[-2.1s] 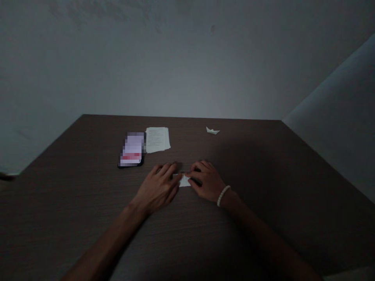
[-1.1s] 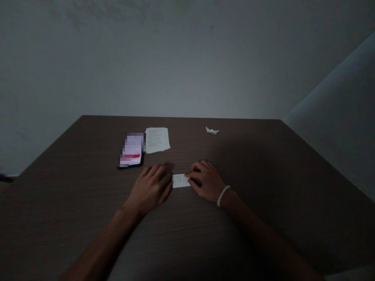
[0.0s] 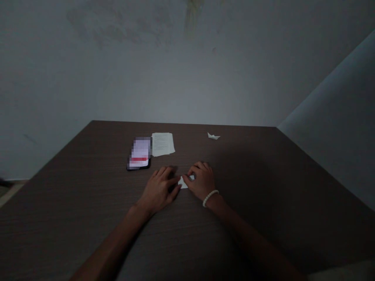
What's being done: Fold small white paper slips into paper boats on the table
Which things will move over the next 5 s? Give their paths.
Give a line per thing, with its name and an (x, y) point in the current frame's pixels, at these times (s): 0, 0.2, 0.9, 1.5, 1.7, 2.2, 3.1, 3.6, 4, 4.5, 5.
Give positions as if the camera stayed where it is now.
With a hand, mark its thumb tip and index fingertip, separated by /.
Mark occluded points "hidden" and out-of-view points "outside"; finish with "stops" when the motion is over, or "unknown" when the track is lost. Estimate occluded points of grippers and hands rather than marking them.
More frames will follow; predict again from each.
right hand: (184, 175)/(189, 177) (183, 175)/(188, 177) (191, 174)/(193, 175) (196, 174)/(196, 175) (196, 174)/(196, 175) (184, 174)/(189, 174) (191, 179)/(188, 178) (191, 179)/(187, 177) (192, 179)/(189, 177) (191, 180)/(188, 177) (197, 181)/(190, 176)

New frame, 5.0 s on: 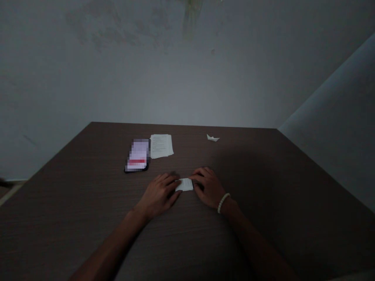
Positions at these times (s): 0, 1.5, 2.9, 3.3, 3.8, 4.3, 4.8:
left hand: (180, 191)/(183, 183) (180, 184)/(181, 185) (179, 196)/(182, 187) (181, 195)/(180, 189) (179, 188)/(178, 190) (179, 188)/(179, 187) (182, 194)/(179, 187)
right hand: (196, 184)/(188, 179) (188, 184)/(189, 183) (190, 195)/(186, 186) (188, 188)/(187, 187) (189, 188)/(182, 185) (192, 202)/(182, 202) (192, 190)/(189, 189)

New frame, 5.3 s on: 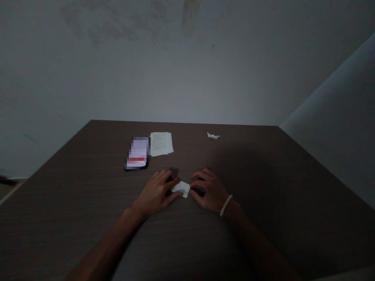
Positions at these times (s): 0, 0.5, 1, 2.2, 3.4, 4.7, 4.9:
small folded white paper slip: (182, 188) (184, 184) (185, 179) (185, 182) (184, 180) (184, 186) (184, 186)
left hand: (182, 195)/(181, 183) (181, 191)/(178, 181) (178, 189)/(184, 185) (173, 191)/(180, 187) (175, 184)/(175, 178) (180, 192)/(181, 188) (180, 192)/(182, 187)
right hand: (191, 191)/(190, 189) (191, 184)/(192, 188) (190, 184)/(191, 189) (193, 186)/(187, 179) (194, 182)/(191, 171) (192, 187)/(189, 185) (191, 188)/(189, 185)

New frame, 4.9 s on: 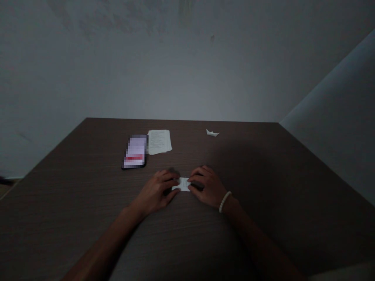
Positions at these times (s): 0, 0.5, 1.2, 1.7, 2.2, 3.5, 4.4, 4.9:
left hand: (179, 190)/(181, 185) (179, 191)/(181, 186) (183, 185)/(183, 188) (183, 183)/(183, 186) (182, 182)/(183, 184) (178, 187)/(183, 184) stops
right hand: (190, 187)/(188, 183) (193, 189)/(186, 181) (189, 181)/(188, 182) (189, 180)/(188, 181) (188, 182)/(187, 183) (190, 183)/(188, 186) (190, 190)/(188, 193) (189, 190)/(187, 193)

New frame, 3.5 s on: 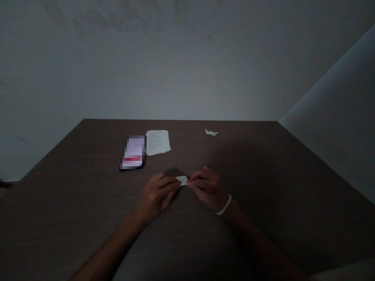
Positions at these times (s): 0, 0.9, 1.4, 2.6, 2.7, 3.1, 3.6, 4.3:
right hand: (189, 184)/(187, 187) (189, 191)/(188, 194) (188, 191)/(187, 193) (188, 177)/(190, 179) (188, 175)/(190, 177) (189, 170)/(191, 172) (186, 185)/(184, 185) (184, 185)/(184, 186)

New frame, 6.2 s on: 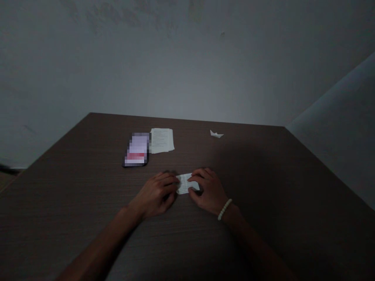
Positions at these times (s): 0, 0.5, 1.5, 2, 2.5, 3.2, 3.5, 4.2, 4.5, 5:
left hand: (174, 193)/(180, 192) (175, 193)/(180, 192) (176, 192)/(180, 192) (182, 183)/(184, 184) (183, 181)/(185, 183) stops

